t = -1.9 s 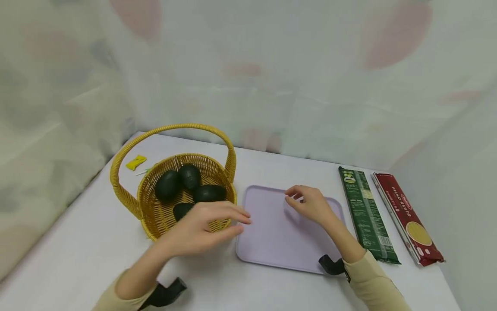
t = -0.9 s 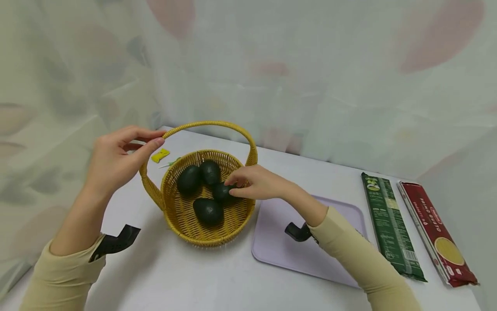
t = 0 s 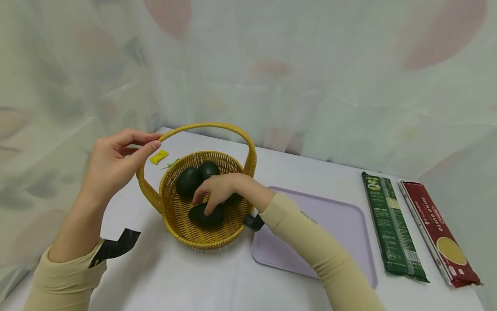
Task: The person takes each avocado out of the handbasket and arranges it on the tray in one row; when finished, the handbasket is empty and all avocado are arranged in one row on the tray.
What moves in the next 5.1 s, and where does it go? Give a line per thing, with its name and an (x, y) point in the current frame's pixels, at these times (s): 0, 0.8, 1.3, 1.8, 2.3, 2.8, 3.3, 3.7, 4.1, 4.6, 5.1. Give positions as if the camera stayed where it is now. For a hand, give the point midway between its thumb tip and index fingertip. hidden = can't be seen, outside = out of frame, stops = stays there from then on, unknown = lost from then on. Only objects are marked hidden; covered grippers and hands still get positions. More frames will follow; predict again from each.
dark green avocado: (206, 216) (204, 225) (207, 229) (208, 227) (214, 220) (228, 211) (252, 205) (268, 207) (277, 210) (278, 209) (275, 206)
right hand: (193, 210) (196, 223) (201, 230) (200, 228) (206, 223) (219, 213) (244, 205) (261, 206) (268, 209) (271, 202) (268, 195)

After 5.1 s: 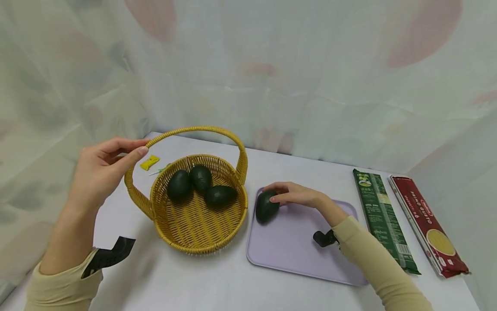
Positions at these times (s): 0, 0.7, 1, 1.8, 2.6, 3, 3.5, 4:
dark green avocado: (221, 196) (221, 196) (221, 196) (221, 196) (221, 196) (221, 196) (217, 198) (211, 207)
right hand: (261, 196) (261, 194) (264, 187) (238, 190) (207, 194) (204, 191) (206, 193) (199, 203)

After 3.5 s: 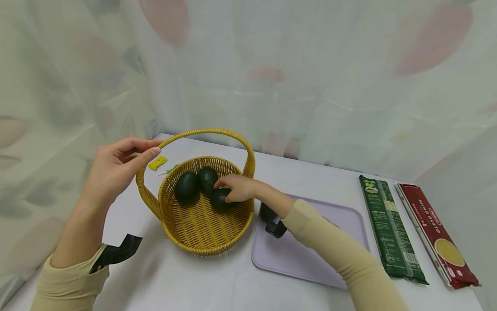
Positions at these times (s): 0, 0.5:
dark green avocado: (224, 200) (218, 209)
right hand: (213, 195) (206, 204)

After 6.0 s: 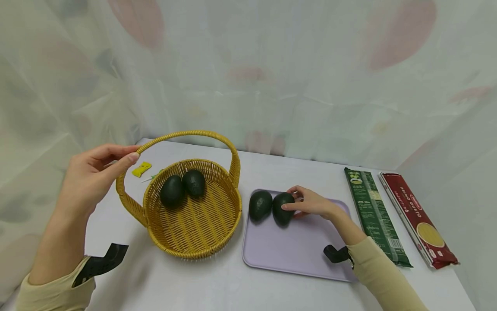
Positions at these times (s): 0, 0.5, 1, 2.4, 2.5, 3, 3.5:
right hand: (280, 202) (282, 202) (284, 190) (213, 193) (208, 193) (185, 187) (183, 177)

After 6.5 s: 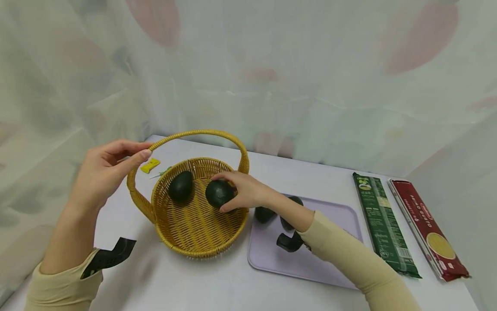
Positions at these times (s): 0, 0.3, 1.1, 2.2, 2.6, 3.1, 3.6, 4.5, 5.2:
dark green avocado: (220, 194) (234, 199) (274, 208) (320, 214) (321, 215) (318, 215) stops
right hand: (210, 195) (223, 200) (263, 207) (311, 211) (312, 210) (310, 211) (311, 209) (317, 204) (290, 199)

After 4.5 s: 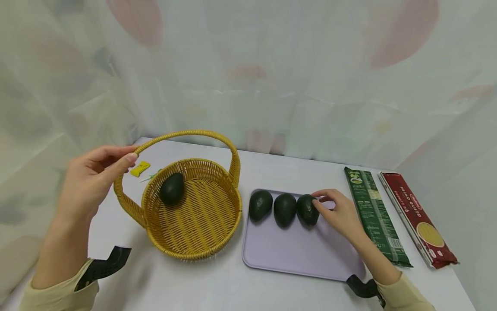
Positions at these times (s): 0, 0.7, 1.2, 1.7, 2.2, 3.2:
right hand: (309, 200) (282, 196) (255, 194) (225, 199) (198, 198) (168, 184)

